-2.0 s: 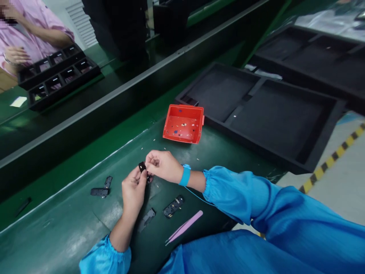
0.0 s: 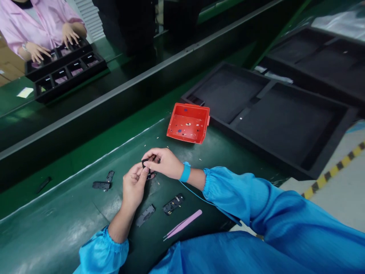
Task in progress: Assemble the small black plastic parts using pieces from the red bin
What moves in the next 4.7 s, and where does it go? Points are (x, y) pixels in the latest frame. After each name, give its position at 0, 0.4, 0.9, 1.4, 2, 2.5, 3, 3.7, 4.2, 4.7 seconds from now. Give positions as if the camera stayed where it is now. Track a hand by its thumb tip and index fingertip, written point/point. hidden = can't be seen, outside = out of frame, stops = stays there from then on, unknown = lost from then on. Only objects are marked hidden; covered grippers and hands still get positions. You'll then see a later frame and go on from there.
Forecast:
small black plastic part: (145, 164) (149, 164) (146, 164) (148, 169) (169, 201) (172, 208) (173, 204) stops
small black plastic part: (44, 183) (44, 183) (44, 183) (44, 183) (44, 183) (44, 183) (87, 174) (142, 163) (135, 170) (141, 170)
left hand: (149, 168)/(150, 163) (150, 170)/(152, 164) (140, 165)/(142, 161) (138, 166)/(141, 166) (162, 199)/(156, 178) (140, 198)/(140, 180) (69, 172)/(67, 171) (150, 165)/(151, 164) (151, 168)/(152, 162) (147, 166)/(154, 169)
right hand: (145, 165)/(143, 163) (146, 168)/(147, 164) (149, 166)/(144, 163) (148, 169)/(142, 167) (173, 202)/(174, 202) (177, 220)/(171, 211) (147, 182)/(149, 184) (150, 161)/(144, 159) (152, 165)/(144, 163) (149, 161)/(151, 162)

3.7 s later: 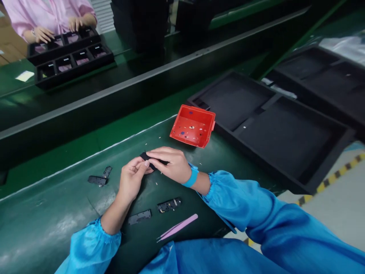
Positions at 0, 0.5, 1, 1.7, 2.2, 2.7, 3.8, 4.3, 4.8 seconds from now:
small black plastic part: (149, 158) (146, 164) (149, 166) (148, 162) (148, 161) (149, 162) (150, 160) (150, 160) (146, 160)
left hand: (150, 162)/(150, 162) (150, 166)/(152, 160) (147, 163)/(154, 167) (152, 167)/(153, 161) (151, 167)/(153, 162) (150, 168)/(153, 164) (153, 164)/(155, 160) (153, 165)/(156, 160) (145, 162)/(143, 156)
right hand: (151, 158)/(144, 156) (152, 163)/(144, 160) (149, 158)/(151, 159) (149, 161)/(151, 161) (148, 162)/(150, 162) (150, 164)/(151, 163) (149, 162)/(144, 160) (146, 161)/(145, 160) (146, 167)/(147, 158)

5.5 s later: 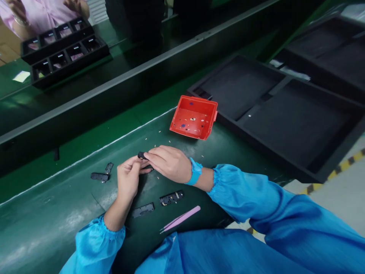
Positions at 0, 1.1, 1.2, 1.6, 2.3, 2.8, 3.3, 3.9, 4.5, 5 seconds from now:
small black plastic part: (142, 156) (169, 192) stops
small black plastic part: (56, 154) hidden hidden (113, 146) (147, 157) (151, 155) (149, 154) (153, 157) stops
left hand: (142, 156)/(146, 153) (69, 147)/(67, 146) (64, 149)/(61, 149) (107, 143)/(106, 141) (152, 159)/(150, 157) (149, 161)/(150, 156) (152, 159)/(151, 157) (152, 157)/(150, 151) stops
right hand: (152, 157)/(146, 154) (149, 180)/(154, 176) (148, 175)/(154, 175) (147, 166)/(151, 167) (153, 155)/(151, 153) (153, 153)/(149, 153) (152, 153)/(149, 152) (152, 153)/(146, 147) (151, 156)/(146, 150) (151, 155)/(148, 151)

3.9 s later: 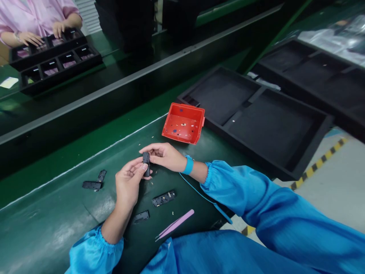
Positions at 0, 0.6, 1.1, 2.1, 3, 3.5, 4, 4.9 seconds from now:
left hand: (146, 164)/(144, 157) (144, 164)/(143, 159) (145, 164)/(144, 160) (152, 169)/(150, 162) (150, 170)/(151, 164) (150, 168)/(151, 162) (150, 166)/(152, 161) (152, 167)/(155, 166)
right hand: (146, 159)/(140, 154) (145, 162)/(140, 157) (145, 162)/(142, 157) (148, 163)/(148, 165) (147, 163)/(147, 164) (150, 163)/(149, 161) (147, 163)/(143, 158) (145, 164)/(142, 163)

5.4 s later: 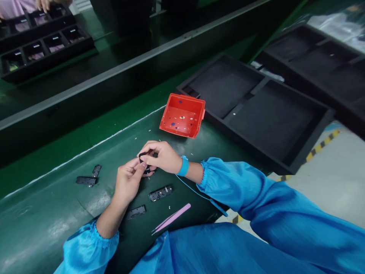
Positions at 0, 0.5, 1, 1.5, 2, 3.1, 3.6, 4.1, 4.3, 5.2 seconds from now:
small black plastic part: (143, 158) (142, 158) (143, 160) (143, 156) (138, 154) (141, 166) (155, 199) (161, 196) stops
small black plastic part: hidden hidden hidden hidden hidden (72, 100) (72, 100) hidden hidden (135, 158)
left hand: (148, 162)/(152, 160) (149, 163)/(152, 164) (149, 164)/(151, 168) (139, 157)/(138, 153) (137, 158)/(141, 155) (144, 168)/(145, 164) (155, 210)/(156, 190) (82, 92)/(80, 90) (83, 87)/(80, 86) (141, 157)/(142, 157)
right hand: (141, 159)/(140, 158) (140, 160)/(143, 159) (141, 160)/(143, 158) (141, 159)/(137, 154) (145, 157)/(139, 152) (147, 174)/(147, 172) (159, 200)/(159, 201) (151, 203)/(152, 189) (148, 194)/(151, 186) (140, 153)/(140, 153)

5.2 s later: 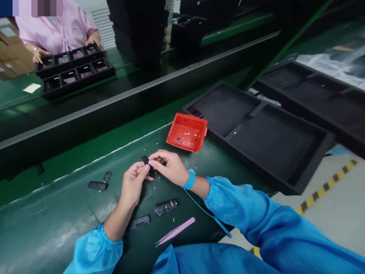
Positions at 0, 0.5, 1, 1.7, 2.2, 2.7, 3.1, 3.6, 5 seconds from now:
small black plastic part: (148, 164) (151, 163) (151, 164) (152, 167) (153, 164) (155, 164) (155, 162) (155, 162) (153, 159)
left hand: (150, 166)/(150, 166) (155, 170)/(155, 164) (153, 172)/(154, 167) (152, 173)/(153, 178) (153, 171)/(154, 167) (153, 172)/(155, 173) (154, 168)/(155, 164) (154, 168)/(156, 166) (144, 163)/(142, 156)
right hand: (150, 162)/(150, 162) (150, 163)/(152, 163) (153, 166)/(153, 166) (153, 168)/(153, 168) (150, 167)/(152, 167) (153, 168)/(154, 166) (152, 164)/(150, 161) (150, 165)/(149, 163) (154, 170)/(154, 169)

